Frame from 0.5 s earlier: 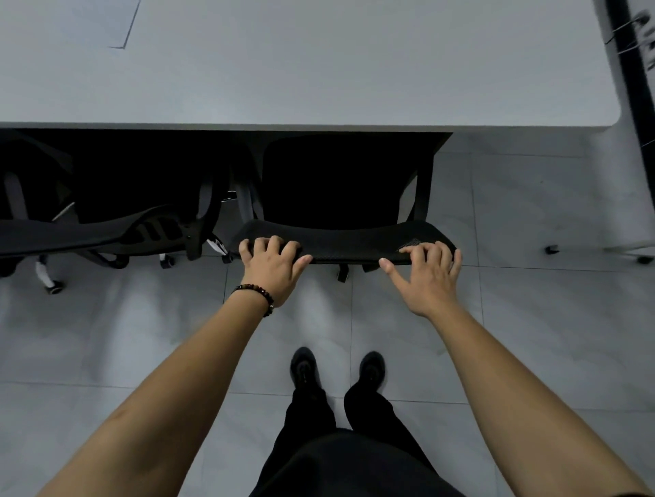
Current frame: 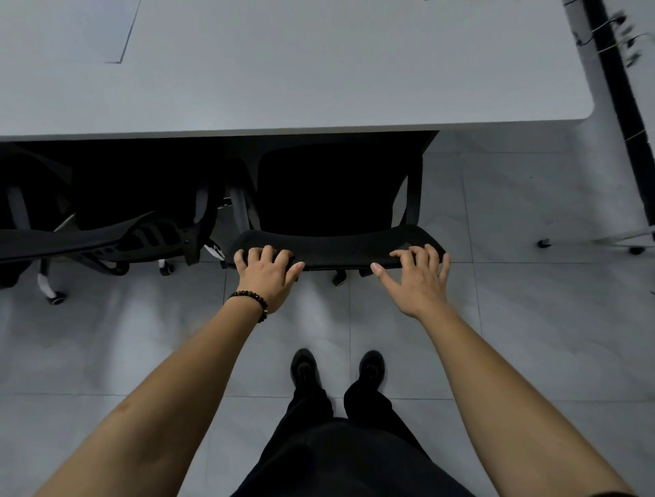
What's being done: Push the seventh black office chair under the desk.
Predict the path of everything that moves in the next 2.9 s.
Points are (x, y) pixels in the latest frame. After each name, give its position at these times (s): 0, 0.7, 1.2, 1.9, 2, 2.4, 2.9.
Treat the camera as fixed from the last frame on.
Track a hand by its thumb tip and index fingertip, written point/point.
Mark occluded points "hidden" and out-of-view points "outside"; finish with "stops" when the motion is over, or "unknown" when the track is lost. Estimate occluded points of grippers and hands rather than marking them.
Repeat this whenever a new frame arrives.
black office chair: (332, 223) (313, 222) (281, 222) (281, 222) (281, 222) (297, 225) (292, 231)
black office chair with gray armrests: (107, 217) (5, 233) (1, 223) (12, 247) (2, 248) (12, 251) (4, 250)
left hand: (297, 264)/(287, 258) (135, 269)/(111, 225) (27, 264)/(42, 240) (35, 288)/(56, 264) (72, 281)/(85, 257) (106, 284)/(120, 252) (96, 290)/(109, 255)
right hand: (376, 265)/(395, 254) (228, 256)/(248, 241) (86, 264)/(87, 233) (108, 285)/(119, 248) (153, 272)/(161, 228) (251, 268)/(250, 247) (237, 276)/(244, 254)

